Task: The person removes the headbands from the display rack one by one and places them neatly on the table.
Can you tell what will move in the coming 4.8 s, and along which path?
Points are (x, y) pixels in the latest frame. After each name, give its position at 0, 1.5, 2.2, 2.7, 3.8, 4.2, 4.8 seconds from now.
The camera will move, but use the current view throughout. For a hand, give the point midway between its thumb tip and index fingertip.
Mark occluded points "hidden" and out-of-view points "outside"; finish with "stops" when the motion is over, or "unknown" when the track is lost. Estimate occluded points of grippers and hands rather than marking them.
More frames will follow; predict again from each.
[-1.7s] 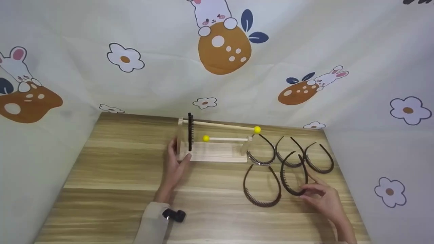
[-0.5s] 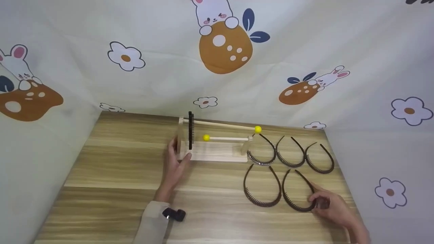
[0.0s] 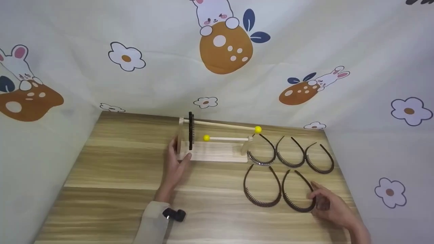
black toothed headband: (191, 131) (191, 131) (191, 131) (191, 131) (197, 126) (201, 121) (221, 117)
right hand: (308, 208) (232, 169) (204, 149) (188, 138) (197, 132) (204, 129) (225, 126)

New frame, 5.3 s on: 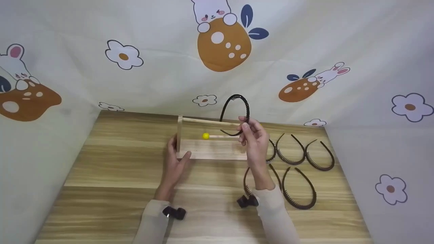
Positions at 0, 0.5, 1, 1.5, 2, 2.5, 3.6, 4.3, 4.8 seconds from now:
black toothed headband: (235, 115) (249, 116) (265, 118) (269, 121) (282, 131) (285, 140) (313, 162) (330, 181) (333, 188)
right hand: (238, 123) (254, 124) (270, 126) (274, 130) (283, 142) (286, 153) (314, 183) (334, 202) (339, 209)

